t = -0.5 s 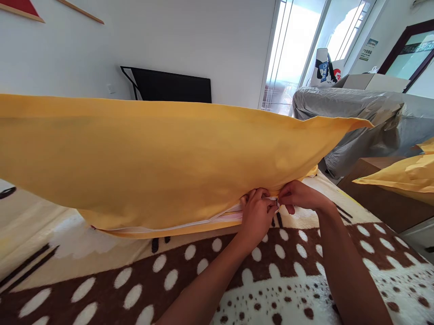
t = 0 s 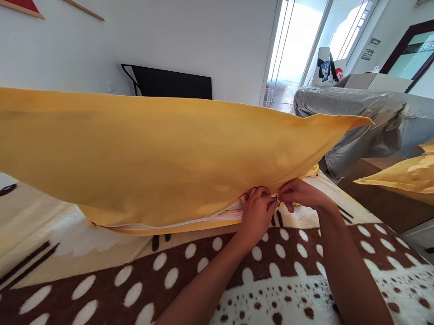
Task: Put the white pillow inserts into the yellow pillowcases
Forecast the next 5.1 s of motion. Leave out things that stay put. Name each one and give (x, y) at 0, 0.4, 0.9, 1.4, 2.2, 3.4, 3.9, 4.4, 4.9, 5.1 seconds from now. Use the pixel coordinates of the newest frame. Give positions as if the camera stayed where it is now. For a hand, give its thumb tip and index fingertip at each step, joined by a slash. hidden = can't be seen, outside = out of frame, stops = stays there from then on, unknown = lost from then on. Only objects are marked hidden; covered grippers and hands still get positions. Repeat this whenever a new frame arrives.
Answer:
left hand: (277, 203)/(277, 206) (273, 200)/(275, 204) (273, 202)/(274, 204) (273, 205)/(274, 207) (273, 205)/(274, 207) (273, 207)/(272, 207) (274, 202)/(274, 205) (271, 203)/(272, 208) (263, 198)/(265, 203) (258, 197)/(260, 203)

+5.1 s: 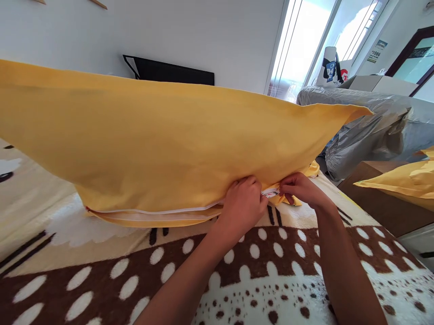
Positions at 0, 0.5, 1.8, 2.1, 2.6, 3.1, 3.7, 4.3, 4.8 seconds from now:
pillow in yellow rabbit pillowcase: (189, 151) (189, 149) (190, 148) (190, 148) (192, 147) (195, 144) (199, 143) (186, 148) (200, 154)
left hand: (259, 194)/(261, 201) (252, 185)/(254, 189) (251, 183)/(253, 188) (245, 180)/(246, 187) (233, 177)/(234, 187) (220, 173)/(220, 183) (202, 175)/(202, 183) (189, 186)/(193, 194) (192, 185)/(196, 190)
right hand: (281, 192)/(284, 198) (280, 186)/(282, 194) (262, 185)/(259, 184) (264, 182)/(262, 181) (268, 179)/(266, 180) (270, 177)/(270, 178) (271, 178)/(270, 179) (209, 192)/(206, 187) (202, 189)/(198, 187)

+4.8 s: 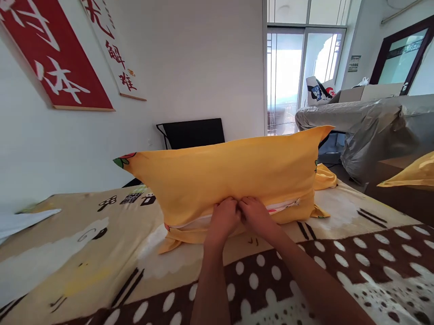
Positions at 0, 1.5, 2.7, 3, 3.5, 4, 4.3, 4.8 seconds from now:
left hand: (236, 211)/(239, 214) (222, 226)/(224, 229) (184, 233)/(183, 240) (181, 234)/(180, 242) (187, 234)/(188, 240) (188, 230)/(187, 238) (183, 229)/(182, 236) (179, 230)/(176, 237)
right hand: (243, 213)/(239, 213) (231, 223)/(230, 224) (233, 218)/(233, 220) (233, 218)/(233, 221) (235, 217)/(234, 219) (237, 214)/(236, 217) stops

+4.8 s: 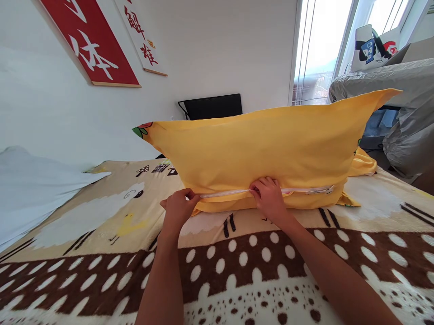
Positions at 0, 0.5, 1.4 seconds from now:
left hand: (197, 197)/(194, 203) (190, 194)/(188, 200) (188, 193)/(190, 198)

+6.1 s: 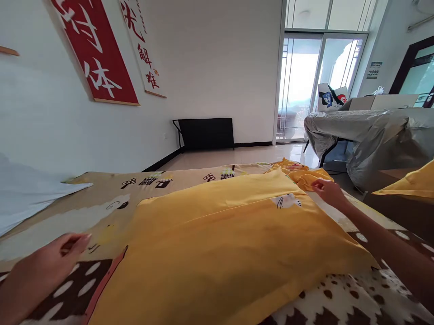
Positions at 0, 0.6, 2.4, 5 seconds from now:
pillow in yellow rabbit pillowcase: (224, 248) (228, 240) hidden (240, 252)
left hand: (95, 237)/(91, 248) (208, 216)/(209, 202) unknown
right hand: (312, 188)/(312, 189) (241, 210)/(235, 198) unknown

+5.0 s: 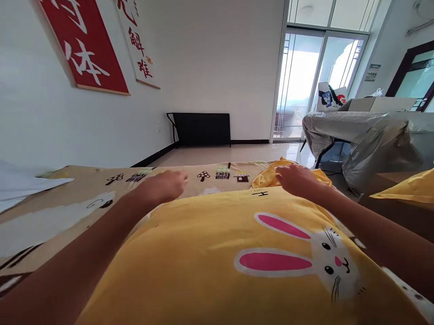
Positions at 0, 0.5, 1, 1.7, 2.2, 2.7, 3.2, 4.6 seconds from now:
pillow in yellow rabbit pillowcase: (234, 264) (229, 255) (230, 252) (229, 254) (234, 258) (236, 249) (231, 264) (226, 262)
left hand: (185, 186)/(185, 192) (233, 199)/(232, 206) (212, 196)/(211, 203) (203, 196)/(203, 203) (195, 198)/(194, 204) (175, 203)/(175, 204) (235, 208)/(238, 200) unknown
right hand: (281, 179)/(282, 181) (239, 198)/(241, 203) (255, 195)/(252, 195) (270, 189)/(269, 195) unknown

